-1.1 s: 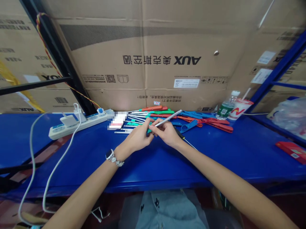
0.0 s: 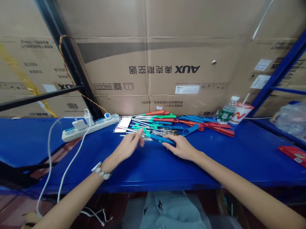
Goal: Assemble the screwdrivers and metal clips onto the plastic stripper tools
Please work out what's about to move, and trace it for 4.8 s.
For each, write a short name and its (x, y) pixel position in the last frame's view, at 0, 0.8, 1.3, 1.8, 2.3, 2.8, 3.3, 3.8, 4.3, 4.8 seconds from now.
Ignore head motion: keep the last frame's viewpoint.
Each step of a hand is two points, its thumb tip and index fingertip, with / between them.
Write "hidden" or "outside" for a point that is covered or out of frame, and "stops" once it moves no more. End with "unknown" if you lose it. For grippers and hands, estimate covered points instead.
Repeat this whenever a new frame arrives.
blue long-nozzle utility lighter: (154, 137) (143, 143) (143, 142) (141, 142) (159, 142) stops
black and yellow screwdriver: (176, 133) (176, 133) (176, 133) (176, 133) (177, 132) (182, 128) (182, 120) (187, 121) stops
left hand: (143, 129)/(141, 145) (137, 147)/(138, 150) (138, 147)/(137, 150) (136, 146)/(138, 147) (160, 139)/(160, 141) (172, 135)/(172, 138) (161, 132)/(160, 134) (163, 135)/(162, 137) stops
right hand: (162, 143)/(160, 141) (157, 147)/(152, 138) (157, 145)/(153, 138) (150, 143)/(149, 137) (173, 133)/(174, 132) (176, 130)/(180, 131) (172, 120)/(177, 119) (177, 121)/(182, 120) (175, 121)/(180, 121) (174, 120)/(180, 120)

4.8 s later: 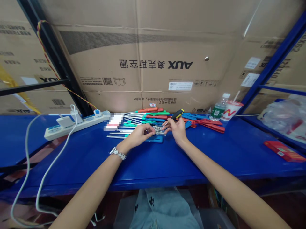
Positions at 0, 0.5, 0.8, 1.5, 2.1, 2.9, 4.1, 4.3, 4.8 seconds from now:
blue long-nozzle utility lighter: (149, 139) (148, 139) (146, 139) (146, 139) (145, 139) (140, 140) stops
black and yellow screwdriver: (175, 116) (173, 116) (169, 117) (163, 116) (155, 117) stops
left hand: (155, 133)/(155, 134) (153, 142)/(153, 138) (150, 142)/(149, 138) (150, 142)/(149, 138) (153, 140)/(151, 136) (160, 113)/(160, 112) (162, 110)/(164, 111) (165, 111)/(156, 107) (167, 112)/(157, 104)
right hand: (166, 117)/(173, 117) (165, 118)/(170, 117) (161, 120)/(166, 118) (155, 121)/(160, 119) (148, 124)/(153, 120) (151, 123)/(153, 126) (150, 123)/(152, 122) stops

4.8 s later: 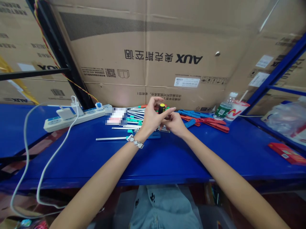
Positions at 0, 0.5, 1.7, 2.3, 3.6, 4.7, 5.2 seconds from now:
left hand: (174, 108)/(164, 100) (173, 108)/(169, 102) (155, 116)/(155, 116) (159, 138)/(159, 134) stops

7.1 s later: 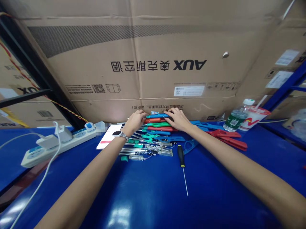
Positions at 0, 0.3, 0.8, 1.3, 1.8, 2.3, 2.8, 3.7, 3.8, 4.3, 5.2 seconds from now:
blue plastic handle shell: (171, 138) (171, 138) hidden hidden hidden (149, 163) (155, 169) (153, 171) stops
left hand: (144, 118)/(148, 117) (144, 119)/(149, 116) (152, 148)/(153, 144) (152, 154)/(154, 151) (151, 150)/(152, 151) (155, 170)/(155, 156) (151, 174)/(151, 164) (138, 157)/(138, 156) (140, 160)/(140, 157) (142, 150)/(144, 148) (143, 146)/(143, 144)
right hand: (166, 118)/(163, 113) (168, 122)/(165, 113) (173, 142)/(170, 135) (172, 142)/(169, 139) (172, 141)/(169, 140) (157, 167)/(149, 167) (166, 167)/(158, 162) (161, 155)/(161, 153) (160, 155)/(161, 154) (162, 151)/(162, 151) (159, 148)/(160, 148)

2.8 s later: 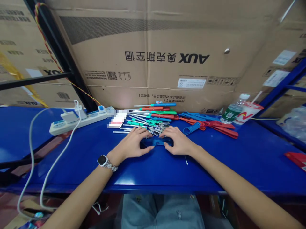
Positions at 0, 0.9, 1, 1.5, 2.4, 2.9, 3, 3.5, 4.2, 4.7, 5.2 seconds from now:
left hand: (153, 146)/(153, 140) (143, 134)/(143, 134) (144, 138)/(144, 136) (146, 130)/(148, 128) (146, 128)/(147, 127) (149, 119)/(151, 118) (150, 117)/(152, 116) (150, 117)/(153, 115) (147, 119)/(149, 119) stops
right hand: (165, 143)/(160, 139) (162, 136)/(162, 134) (161, 135)/(162, 135) (163, 132)/(163, 132) (161, 129)/(161, 130) (164, 125)/(164, 124) (164, 126)/(164, 121) (164, 124)/(166, 126) (166, 125)/(161, 121) (160, 129)/(160, 127) (161, 123)/(160, 124)

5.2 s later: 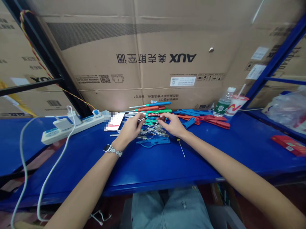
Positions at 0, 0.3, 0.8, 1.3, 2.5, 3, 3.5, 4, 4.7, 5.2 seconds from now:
lighter mechanism with metal tube and wires: (149, 120) (149, 119) (148, 120) (149, 123) (136, 144) (136, 145) (136, 146) (140, 140) (147, 137) (147, 138)
left hand: (144, 120)/(145, 118) (145, 119)/(146, 117) (144, 118)/(147, 113) (145, 120)/(146, 116) (154, 146)/(156, 146) (151, 146)/(156, 148) (152, 149)/(157, 148) (154, 148)/(155, 152) (155, 142)/(154, 134) (158, 142)/(155, 138)
right hand: (158, 121)/(157, 122) (157, 128)/(157, 120) (157, 132)/(155, 122) (156, 129)/(157, 131) (155, 141)/(158, 141) (155, 140)/(157, 141) (156, 142)/(156, 141) (160, 140)/(160, 141) (161, 139)/(158, 137) (161, 139)/(158, 137)

